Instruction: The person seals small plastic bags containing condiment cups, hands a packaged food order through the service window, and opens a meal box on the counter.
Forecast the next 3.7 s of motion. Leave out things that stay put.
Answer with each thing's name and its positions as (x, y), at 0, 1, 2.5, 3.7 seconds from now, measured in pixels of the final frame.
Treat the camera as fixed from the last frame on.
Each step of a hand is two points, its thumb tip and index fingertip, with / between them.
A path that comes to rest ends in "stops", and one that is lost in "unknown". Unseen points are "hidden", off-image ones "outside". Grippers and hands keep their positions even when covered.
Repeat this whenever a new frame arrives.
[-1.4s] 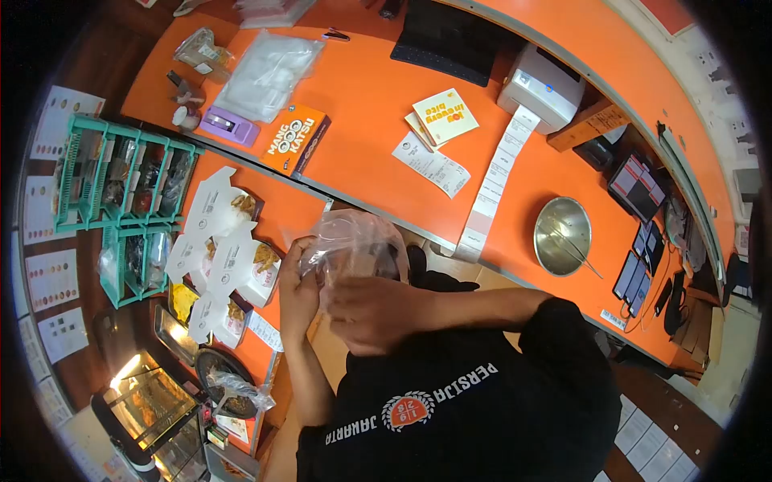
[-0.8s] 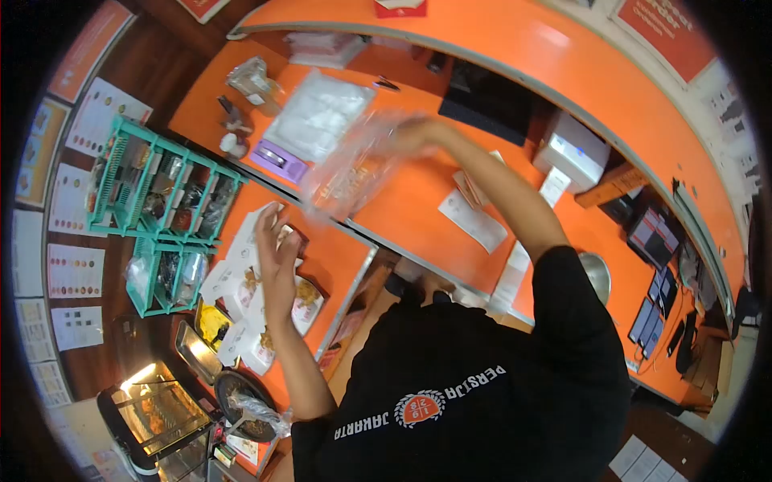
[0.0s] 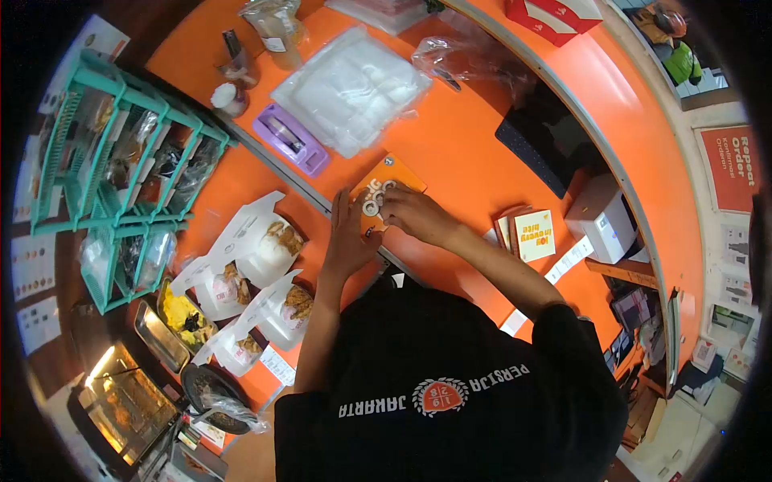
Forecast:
left hand: (378, 232)/(366, 190) (392, 227)/(362, 187) (365, 245)/(355, 216) (360, 214)/(350, 193)
right hand: (390, 222)/(384, 211) (418, 231)/(409, 225) (432, 177)/(433, 155) (439, 167)/(425, 152)

